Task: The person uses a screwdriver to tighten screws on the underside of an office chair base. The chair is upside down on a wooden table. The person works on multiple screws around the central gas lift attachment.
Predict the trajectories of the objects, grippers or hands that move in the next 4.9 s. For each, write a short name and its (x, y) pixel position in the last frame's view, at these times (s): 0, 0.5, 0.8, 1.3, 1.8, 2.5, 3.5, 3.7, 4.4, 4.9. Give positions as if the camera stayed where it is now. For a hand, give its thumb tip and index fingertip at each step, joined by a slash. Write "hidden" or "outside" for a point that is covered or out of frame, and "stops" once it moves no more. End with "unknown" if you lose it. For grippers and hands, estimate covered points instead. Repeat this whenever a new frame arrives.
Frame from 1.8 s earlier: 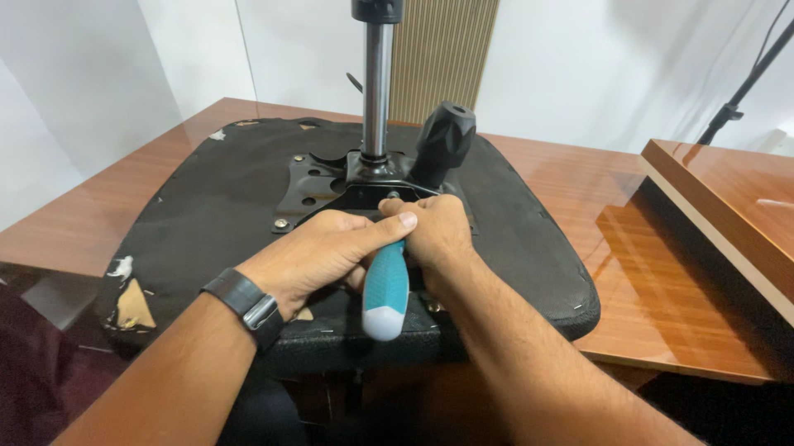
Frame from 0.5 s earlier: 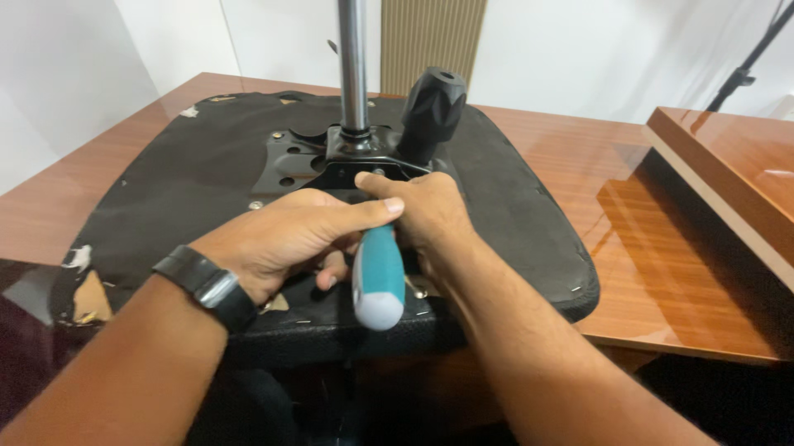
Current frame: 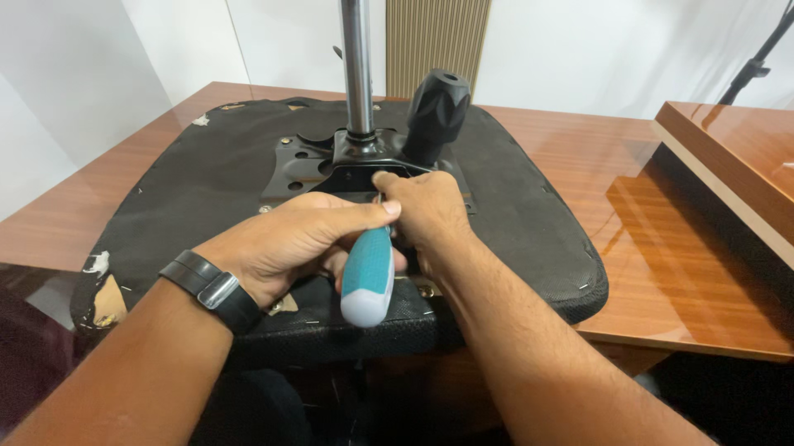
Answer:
teal and white screwdriver: (370, 258) (364, 254) (376, 262) (397, 259) (378, 246) (356, 258) (372, 259) (391, 253) (360, 250) (365, 267)
left hand: (391, 204)/(394, 250) (389, 196)/(397, 241) (399, 206)/(370, 257) (391, 209)/(388, 259) (389, 200)/(377, 250) (378, 211)/(379, 247) (382, 208)/(369, 252) (387, 206)/(394, 242) (389, 182)/(390, 242) (405, 208)/(380, 256)
right hand: (381, 179)/(379, 208) (377, 178)/(376, 203) (367, 175)/(374, 207) (372, 172)/(380, 199) (364, 189)/(366, 206) (368, 181)/(371, 213) (376, 181)/(377, 208) (380, 172)/(375, 199) (375, 174)/(379, 189) (406, 163)/(395, 188)

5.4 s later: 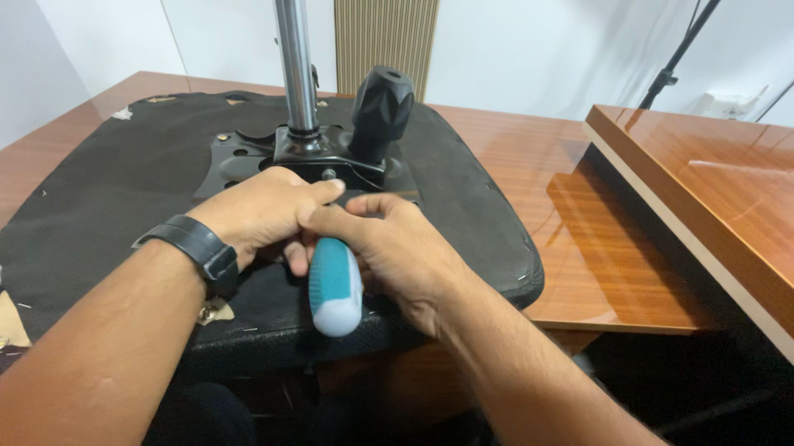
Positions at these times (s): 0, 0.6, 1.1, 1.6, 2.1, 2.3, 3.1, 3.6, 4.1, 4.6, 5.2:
teal and white screwdriver: (334, 265) (347, 277) (288, 285) (290, 280) (355, 264) (340, 270) (365, 249) (359, 265) (365, 241) (368, 245) (347, 267)
left hand: (343, 181)/(333, 234) (338, 175)/(333, 203) (331, 174)/(327, 200) (328, 174)/(325, 195) (332, 178)/(335, 196) (329, 178)/(332, 195) (333, 170)/(333, 195) (333, 171)/(329, 206) (331, 164)/(334, 206) (338, 164)/(334, 214) (349, 175)/(331, 216)
right hand: (308, 205)/(318, 225) (314, 226)/(326, 226) (291, 243)/(294, 240) (286, 227)/(325, 213) (312, 214)/(311, 225) (306, 227)/(317, 242) (351, 208)/(336, 218) (323, 215)/(319, 216) (340, 183)/(330, 199) (330, 198)/(330, 214) (315, 219)/(335, 229)

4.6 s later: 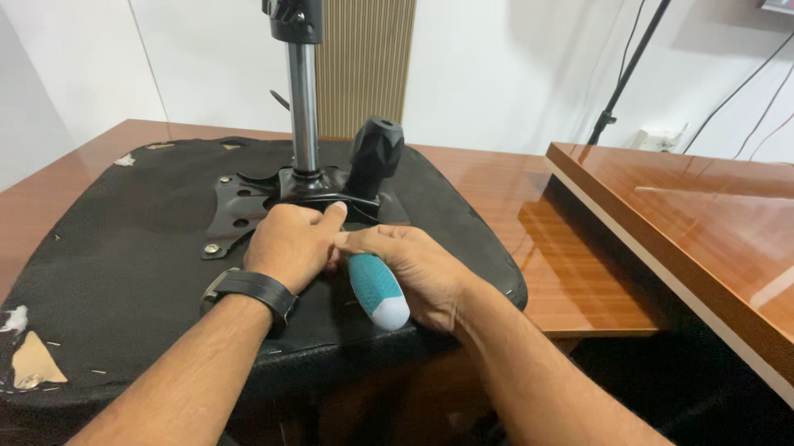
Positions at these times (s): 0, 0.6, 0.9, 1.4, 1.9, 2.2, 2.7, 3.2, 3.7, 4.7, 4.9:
teal and white screwdriver: (371, 278) (351, 299) (382, 264) (357, 289) (375, 290) (377, 299) (379, 301) (377, 302) (382, 302) (372, 297) (370, 299)
left hand: (341, 207)/(336, 251) (349, 216)/(332, 253) (344, 204)/(343, 244) (351, 218)/(343, 249) (342, 225)/(343, 246) (350, 222)/(346, 244) (353, 225)/(344, 248) (347, 217)/(342, 244) (350, 222)/(341, 245) (343, 210)/(340, 236) (342, 214)/(341, 234)
right hand: (341, 236)/(338, 251) (328, 255)/(341, 264) (365, 219)/(350, 246) (338, 244)/(337, 251) (344, 237)/(339, 258) (354, 245)/(343, 263) (346, 242)/(337, 263) (348, 243)/(341, 259) (358, 241)/(342, 261) (354, 234)/(343, 256) (352, 232)/(341, 255)

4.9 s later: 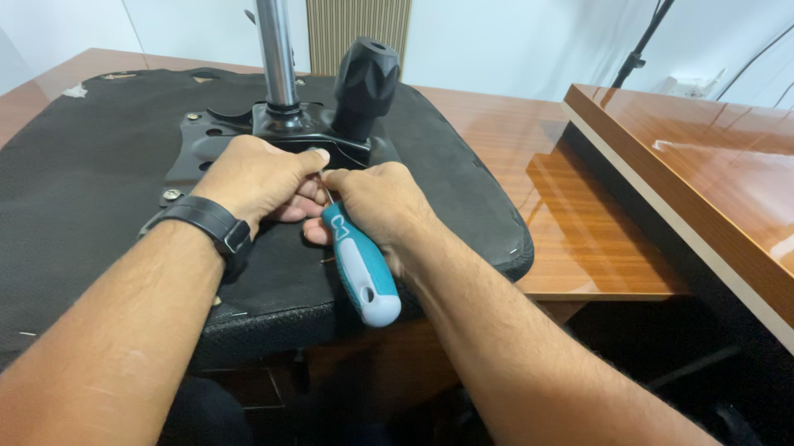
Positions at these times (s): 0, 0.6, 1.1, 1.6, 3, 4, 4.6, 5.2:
right hand: (331, 175)/(319, 203) (331, 181)/(317, 200) (316, 183)/(313, 202) (323, 188)/(310, 205) (320, 193)/(314, 205) (326, 182)/(311, 201) stops

